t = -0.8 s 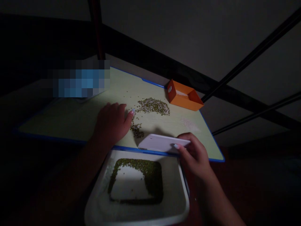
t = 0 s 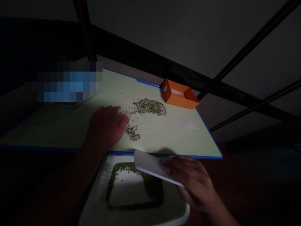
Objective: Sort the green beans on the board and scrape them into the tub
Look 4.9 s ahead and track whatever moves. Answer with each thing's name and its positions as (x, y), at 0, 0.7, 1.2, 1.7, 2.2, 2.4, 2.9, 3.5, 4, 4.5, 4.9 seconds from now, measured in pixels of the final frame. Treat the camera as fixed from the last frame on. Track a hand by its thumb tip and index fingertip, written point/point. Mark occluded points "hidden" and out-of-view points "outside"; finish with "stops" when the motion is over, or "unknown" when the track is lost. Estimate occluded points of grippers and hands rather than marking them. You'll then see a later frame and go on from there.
white plastic scraper: (154, 166) (159, 145) (153, 145) (152, 149) (159, 143) (158, 143) (157, 144) (154, 144) (148, 139) (151, 135) (168, 126)
right hand: (174, 178)/(163, 175) (172, 160)/(164, 152) (165, 162)/(159, 154) (164, 164)/(159, 157) (170, 160)/(165, 153) (170, 158)/(163, 151) (170, 161)/(163, 153) (168, 160)/(160, 151) (160, 156)/(153, 146) (162, 152)/(156, 143) (176, 139)/(170, 131)

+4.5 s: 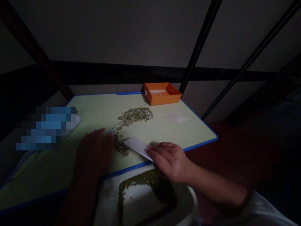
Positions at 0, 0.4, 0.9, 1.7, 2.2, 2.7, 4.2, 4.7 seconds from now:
white plastic scraper: (138, 147) (156, 129) (161, 132) (160, 124) (145, 136) (168, 122) (144, 134) (126, 130)
left hand: (110, 133)/(105, 130) (109, 133)/(105, 130) (109, 133)/(106, 130) (110, 133)/(105, 130) (110, 133)/(104, 130) (109, 133)/(104, 130) (104, 134)/(104, 128) (88, 133)/(94, 124)
right hand: (153, 159)/(146, 152) (167, 139)/(159, 134) (172, 142)/(163, 134) (170, 131)/(164, 127) (159, 144)/(152, 142) (176, 130)/(170, 127) (156, 139)/(150, 140) (129, 131)/(127, 133)

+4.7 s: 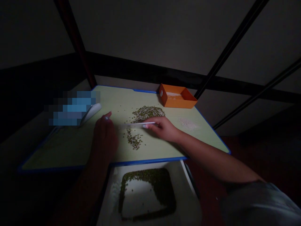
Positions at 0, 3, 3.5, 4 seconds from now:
white plastic scraper: (140, 124) (160, 140) (168, 133) (165, 131)
right hand: (143, 126)/(140, 127) (164, 134)/(165, 130) (173, 131)/(177, 128) (171, 130)/(178, 128)

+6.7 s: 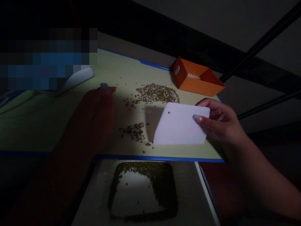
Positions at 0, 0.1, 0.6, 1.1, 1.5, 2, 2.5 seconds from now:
white plastic scraper: (182, 124) (181, 124) (181, 125) (183, 129) (182, 123) (180, 128) (180, 132)
right hand: (192, 118)/(197, 114) (193, 118)/(198, 115) (191, 119)/(196, 116) (193, 122)/(198, 119) (192, 118)/(196, 114) (189, 121)/(193, 118) (190, 126)/(193, 121)

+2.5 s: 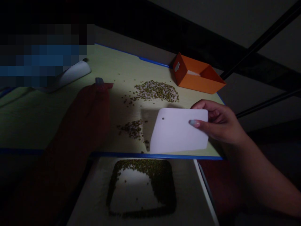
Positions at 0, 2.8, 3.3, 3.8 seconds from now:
white plastic scraper: (179, 130) (176, 125) (169, 131) (178, 121)
right hand: (189, 123)/(192, 119) (185, 120)/(189, 115) (179, 128)/(183, 123) (188, 118)/(193, 116)

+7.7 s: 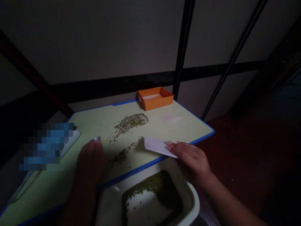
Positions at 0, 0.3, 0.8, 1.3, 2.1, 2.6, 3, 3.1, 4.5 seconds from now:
white plastic scraper: (160, 147) (175, 142) (162, 157) (180, 145) (162, 126) (162, 127) (163, 129) (163, 129) (156, 132)
left hand: (98, 145)/(104, 142) (100, 140)/(104, 140) (102, 139)/(103, 136) (100, 139)/(99, 135) (99, 139)/(99, 136) (97, 139)/(100, 138) (97, 138)/(101, 137) (97, 139)/(101, 137) (100, 139)/(102, 138)
right hand: (176, 156)/(165, 152) (189, 149)/(184, 149) (176, 161)/(174, 159) (193, 147)/(189, 143) (169, 118)/(165, 115) (169, 120)/(165, 116) (170, 120)/(165, 118) (169, 121)/(165, 118) (161, 128)/(156, 119)

